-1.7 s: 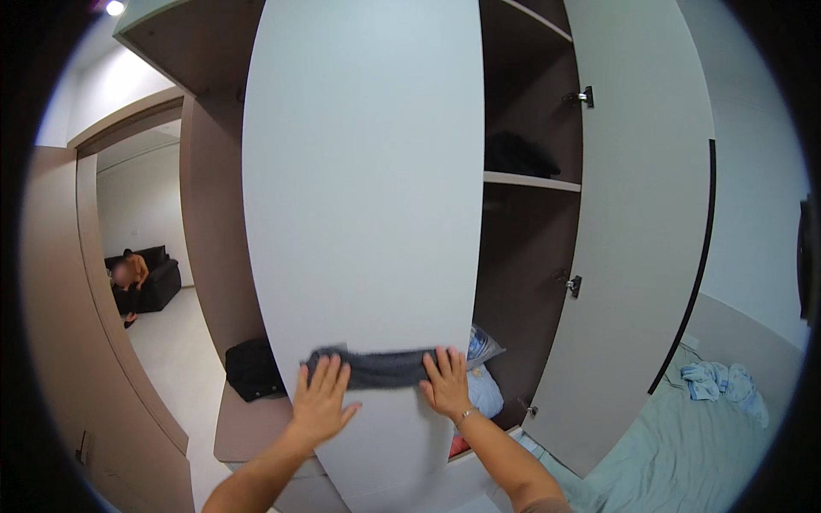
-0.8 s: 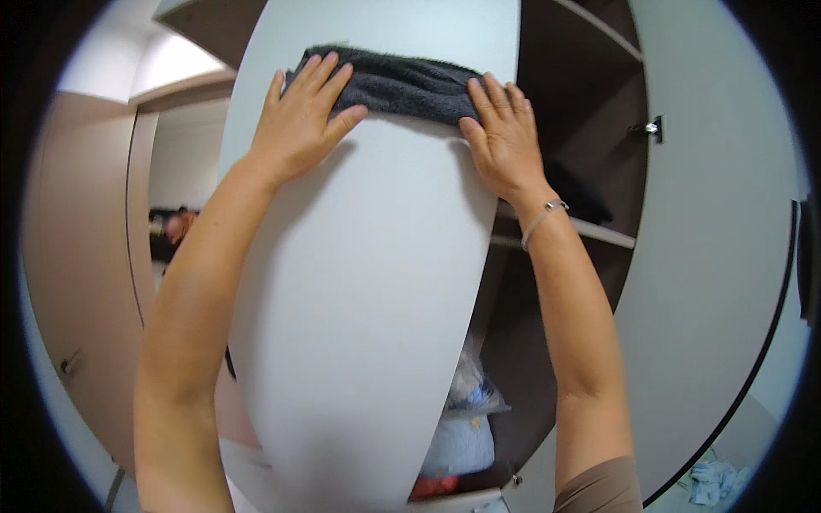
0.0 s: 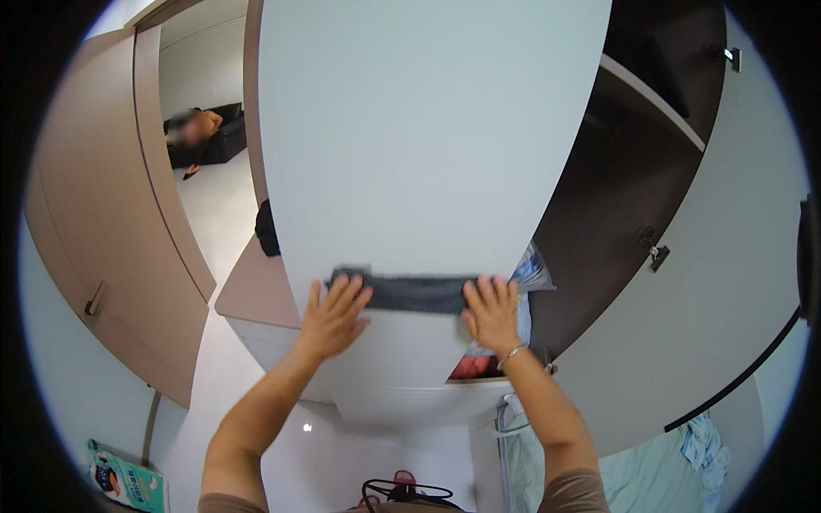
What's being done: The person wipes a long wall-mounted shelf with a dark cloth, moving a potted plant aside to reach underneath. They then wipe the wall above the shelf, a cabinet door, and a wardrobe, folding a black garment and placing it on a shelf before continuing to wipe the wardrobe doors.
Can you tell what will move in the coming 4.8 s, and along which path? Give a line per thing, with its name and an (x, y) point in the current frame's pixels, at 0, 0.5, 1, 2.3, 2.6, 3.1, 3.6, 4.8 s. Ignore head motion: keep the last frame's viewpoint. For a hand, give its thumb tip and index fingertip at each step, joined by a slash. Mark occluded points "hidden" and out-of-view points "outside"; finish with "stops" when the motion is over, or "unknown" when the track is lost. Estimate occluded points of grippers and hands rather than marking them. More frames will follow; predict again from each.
dark gray cloth: (417, 292) (390, 353) (381, 382) (484, 360) (607, 419) (625, 418) (522, 398) (526, 268)
white wardrobe door with black handle: (706, 295) (706, 295) (706, 295) (706, 295) (706, 295) (745, 273) (699, 232) (648, 145)
left hand: (364, 321)/(366, 291) (347, 371)/(345, 355) (351, 398)/(349, 382) (427, 350)/(440, 338) (573, 402)/(588, 389) (616, 390)/(607, 380) (507, 355)/(495, 349) (490, 220)/(481, 220)
right hand: (464, 312)/(464, 286) (431, 362)/(423, 352) (420, 391)/(407, 382) (538, 387)/(539, 366) (645, 433)/(672, 421) (655, 439)/(655, 429) (563, 414)/(557, 394) (573, 270)/(561, 260)

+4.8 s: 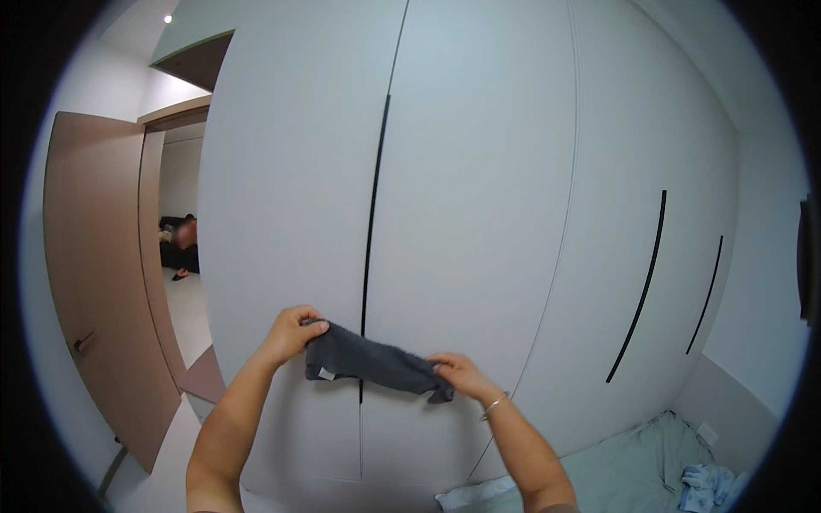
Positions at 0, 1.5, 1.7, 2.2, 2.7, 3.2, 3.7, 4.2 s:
dark gray cloth: (377, 363) (440, 176) (437, 271) (476, 142) (517, 139) (454, 409) (460, 241) (417, 409)
left hand: (330, 324)/(326, 325) (401, 198)/(400, 182) (403, 306)/(393, 284) (437, 159)/(421, 121) (479, 154)/(467, 116) (433, 426)/(421, 404) (435, 270)/(424, 224) (396, 443)/(381, 417)
right hand: (438, 366)/(428, 359) (463, 199)/(466, 161) (463, 295)/(459, 256) (509, 173)/(515, 140) (541, 176)/(548, 143) (474, 431)/(478, 408) (494, 288)/(507, 252) (439, 422)/(438, 400)

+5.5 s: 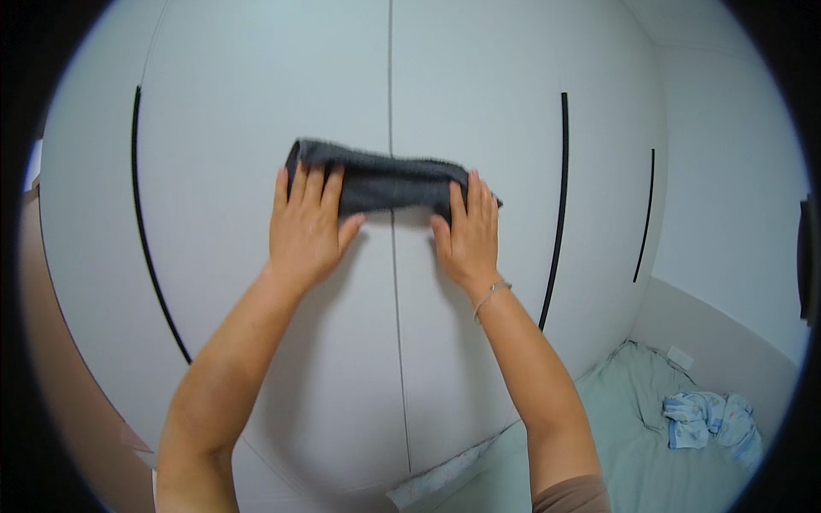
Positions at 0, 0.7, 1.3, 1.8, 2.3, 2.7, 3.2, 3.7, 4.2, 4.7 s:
dark gray cloth: (391, 182) (480, 68) (471, 364) (493, 144) (457, 396) (414, 427) (325, 336) (303, 385) (180, 351) (184, 384)
left hand: (359, 218)/(336, 164) (463, 105)/(453, 57) (443, 398)/(442, 363) (464, 170)/(466, 128) (423, 426)/(428, 404) (366, 459)/(367, 446) (275, 385)/(266, 348) (261, 422)/(250, 400) (147, 383)/(143, 367) (163, 404)/(152, 389)
right hand: (433, 221)/(455, 185) (523, 100)/(528, 78) (489, 374)/(499, 349) (525, 177)/(535, 149) (477, 408)/(488, 388) (441, 433)/(447, 417) (378, 350)/(379, 320) (350, 384)/(341, 362) (258, 340)/(232, 329) (253, 388)/(225, 370)

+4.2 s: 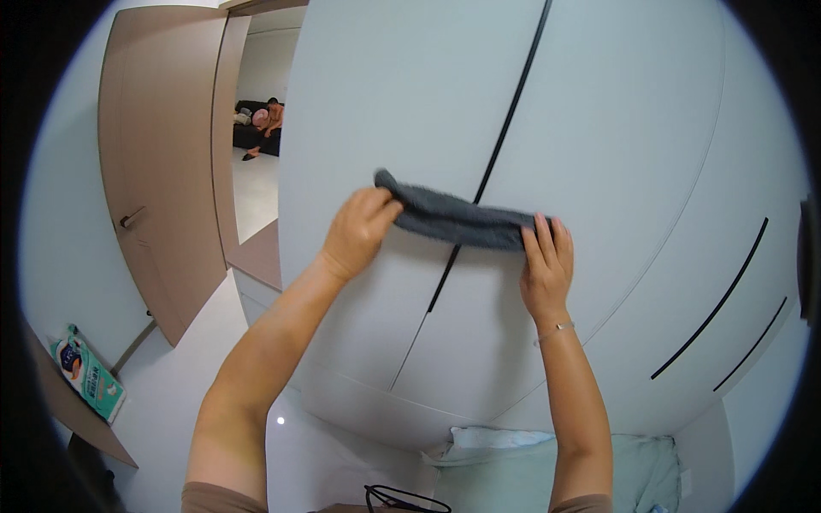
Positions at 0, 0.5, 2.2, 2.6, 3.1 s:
dark gray cloth: (459, 219) (413, 245) (60, 372) hidden hidden
left hand: (389, 226)/(402, 210) (368, 250)/(366, 231) unknown
right hand: (535, 252)/(526, 231) (480, 283)/(472, 256) (80, 334)/(81, 333) (44, 326)/(47, 337) unknown

